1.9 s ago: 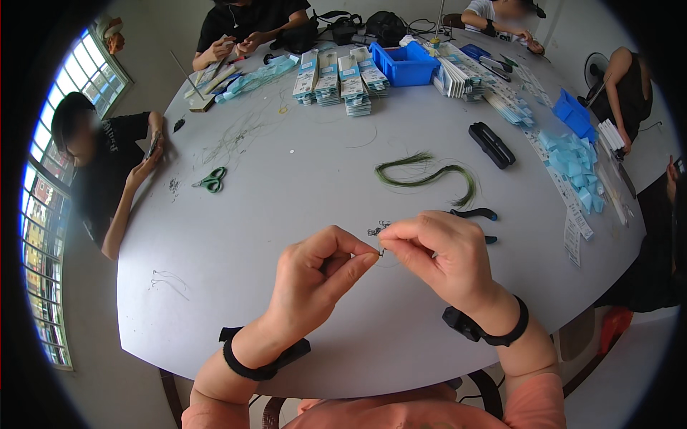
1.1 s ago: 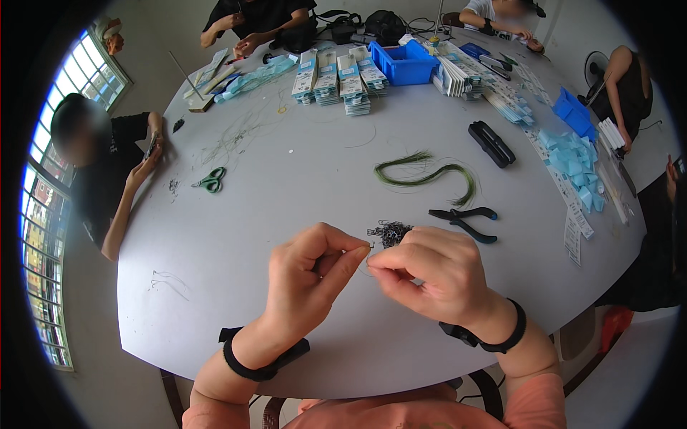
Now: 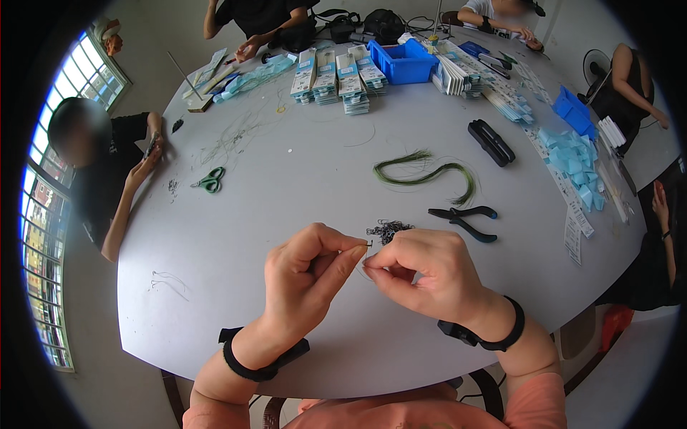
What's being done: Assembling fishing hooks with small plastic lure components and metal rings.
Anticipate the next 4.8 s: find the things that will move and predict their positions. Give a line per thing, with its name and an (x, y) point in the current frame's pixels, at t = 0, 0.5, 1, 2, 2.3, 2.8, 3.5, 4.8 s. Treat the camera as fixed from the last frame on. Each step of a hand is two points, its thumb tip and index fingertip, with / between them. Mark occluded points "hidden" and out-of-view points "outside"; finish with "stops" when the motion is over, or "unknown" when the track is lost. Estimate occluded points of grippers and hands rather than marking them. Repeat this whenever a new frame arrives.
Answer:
small metal fishing hook: (369, 243) (379, 255) (375, 252) (379, 256) (380, 259) (364, 240) (362, 234) (371, 245)
thin green fishing line strand: (365, 257) (379, 251) (376, 253) (378, 254) (377, 252) (361, 256) (358, 249) (369, 248)
left hand: (358, 249)/(352, 251) (368, 259)/(360, 258) (365, 255)/(357, 257) (368, 261)/(361, 258) (371, 263)/(363, 260) (349, 236)/(353, 241) (345, 229)/(354, 238) (358, 243)/(360, 244)
right hand: (374, 268)/(383, 268) (390, 247)/(394, 243) (379, 250)/(382, 247) (388, 254)/(390, 250) (384, 246)/(387, 243) (370, 276)/(372, 266) (369, 274)/(367, 260) (392, 253)/(391, 239)

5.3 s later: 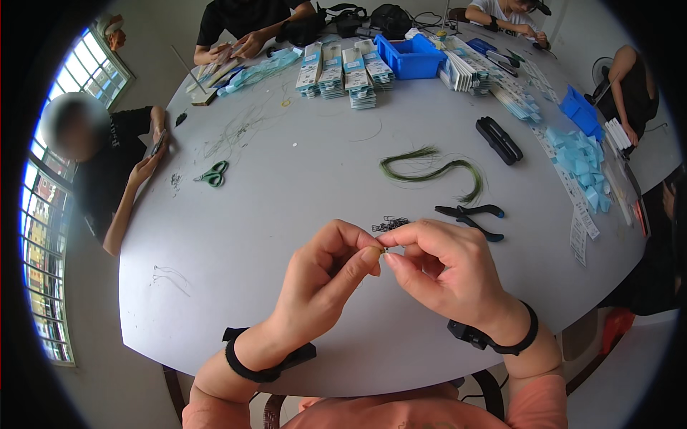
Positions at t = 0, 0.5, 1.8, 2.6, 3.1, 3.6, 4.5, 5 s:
small metal fishing hook: (384, 251) (385, 254) (384, 261) (383, 256) (371, 254) (344, 228) (365, 246) (364, 246)
thin green fishing line strand: (383, 250) (386, 251) (385, 256) (386, 255) (367, 255) (357, 295) stops
black pliers with blue-trimmed handles: (467, 216) (467, 216) (467, 216) (467, 216) (467, 216) (466, 214) (463, 217) (405, 244)
left hand: (372, 251)/(375, 247) (371, 254)/(370, 251) (373, 259)/(369, 256) (371, 257)/(368, 255) (356, 244)/(357, 250) (334, 224)/(335, 241) (354, 239)/(358, 248) (355, 240)/(359, 249)
right hand: (396, 258)/(389, 243) (394, 254)/(399, 247) (392, 257)/(393, 263) (393, 259)/(401, 254) (419, 239)/(429, 233) (469, 228)/(476, 207) (481, 229)/(485, 218) (430, 257)/(441, 244)

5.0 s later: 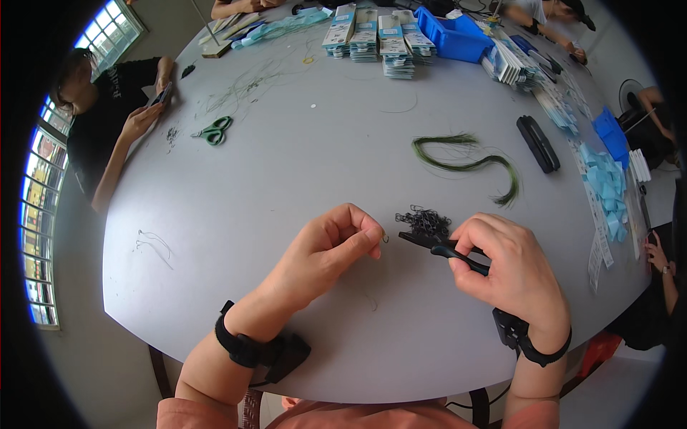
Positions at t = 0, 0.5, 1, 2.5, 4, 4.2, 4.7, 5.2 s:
thin green fishing line strand: (368, 294) (372, 279) (373, 285) stops
black pliers with blue-trimmed handles: (442, 248) (457, 274) (461, 241) (438, 255) (435, 254) (435, 254) (449, 251) (435, 249)
left hand: (376, 230)/(378, 240) (374, 214)/(374, 226) (374, 213)/(371, 229) (377, 219)/(376, 234) (381, 223)/(379, 238) (381, 224)/(379, 238) (379, 224)/(378, 237) (373, 216)/(376, 229)
right hand: (457, 261)/(473, 249) (456, 273)/(489, 264) (458, 268)/(481, 252) (455, 288)/(472, 272) (455, 284)/(471, 268) (455, 285)/(470, 268) (464, 286)/(483, 269) (453, 289)/(470, 271)

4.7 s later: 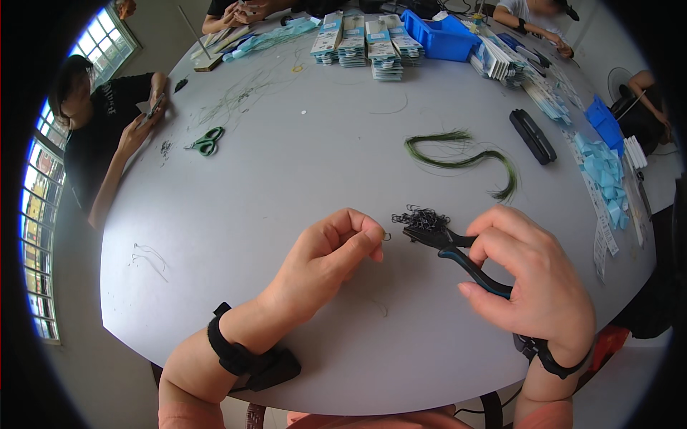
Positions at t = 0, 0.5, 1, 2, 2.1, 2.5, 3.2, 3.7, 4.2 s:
small metal fishing hook: (388, 236) (382, 228) (382, 228) (384, 228) (385, 229) (384, 230) (391, 233) (397, 247) (387, 235)
thin green fishing line strand: (376, 300) (375, 295) (375, 296) (375, 295) (375, 295) (376, 295) (373, 286) (387, 267) (387, 257)
black pliers with blue-trimmed handles: (450, 246) (435, 245) (431, 246) (433, 253) (436, 253) (489, 198) (486, 211) stops
left hand: (376, 226)/(375, 240) (369, 218)/(373, 232) (368, 219)/(375, 231) (371, 221)/(372, 235) (370, 221)/(372, 235) (371, 220)/(373, 234) (372, 227)/(375, 238) (377, 238)/(385, 250) (367, 226)/(371, 238)
right hand: (469, 285)/(487, 265) (458, 289)/(475, 268) (453, 291)/(469, 269) (457, 292)/(475, 272) (460, 293)/(477, 272) (496, 224)/(512, 212) (402, 312)/(409, 262) (392, 267)/(376, 271) (403, 249)/(392, 264)

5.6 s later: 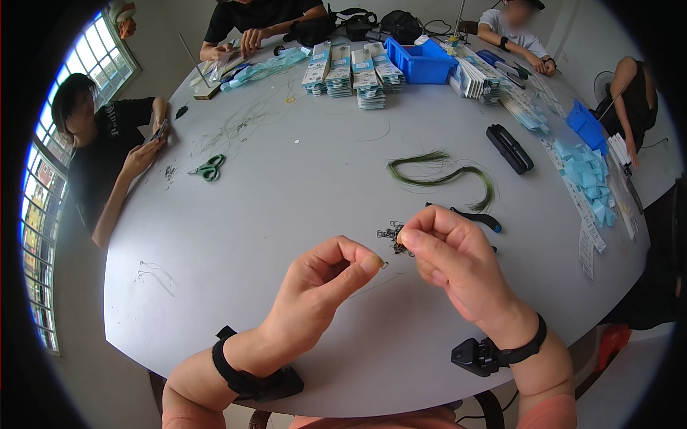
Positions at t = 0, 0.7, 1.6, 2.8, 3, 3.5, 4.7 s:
small metal fishing hook: (384, 264) (374, 251) (369, 246) (375, 253) (379, 263) stops
thin green fishing line strand: (391, 254) (373, 273) (372, 264) (372, 277) (377, 272) (391, 250) (396, 257)
left hand: (373, 256)/(370, 265) (357, 246)/(364, 256) (354, 243)/(362, 251) (360, 248)/(366, 259) (367, 254)/(368, 265) stops
right hand: (406, 231)/(399, 240) (384, 286)/(391, 291) (383, 275)/(389, 277) (382, 294)/(386, 296) (380, 274)/(386, 277) (406, 232)/(410, 238) (413, 246)/(420, 251)

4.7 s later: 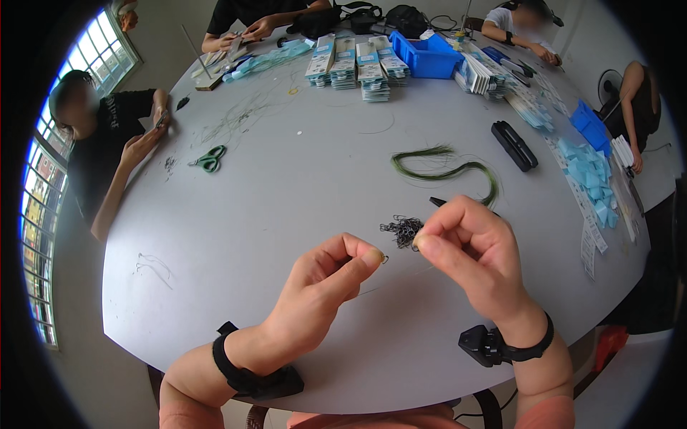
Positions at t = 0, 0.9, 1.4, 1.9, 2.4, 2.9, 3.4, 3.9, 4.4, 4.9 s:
small metal fishing hook: (385, 258) (390, 265) (383, 254) (379, 249) (392, 270) (391, 265) (364, 237) (392, 270) (379, 245) (368, 244)
thin green fishing line strand: (400, 252) (402, 244) (377, 281) (373, 272) (392, 251) (405, 238) (382, 272) (393, 253) (405, 247) (388, 270)
left hand: (374, 251)/(373, 263) (378, 258)/(378, 267) (368, 249)/(372, 259) (365, 242)/(367, 255) (378, 262)/(382, 269) (377, 260)/(378, 268) (351, 229)/(354, 247) (377, 261)/(381, 268) (363, 240)/(362, 256) (348, 228)/(349, 248)
right hand: (418, 241)/(425, 246) (422, 218)/(425, 226) (387, 306)/(401, 301) (385, 290)/(393, 288) (400, 235)/(407, 240) (426, 208)/(428, 216) (404, 287)/(413, 288) (402, 242)/(409, 246) (437, 241)/(440, 245) (418, 294)/(426, 294)

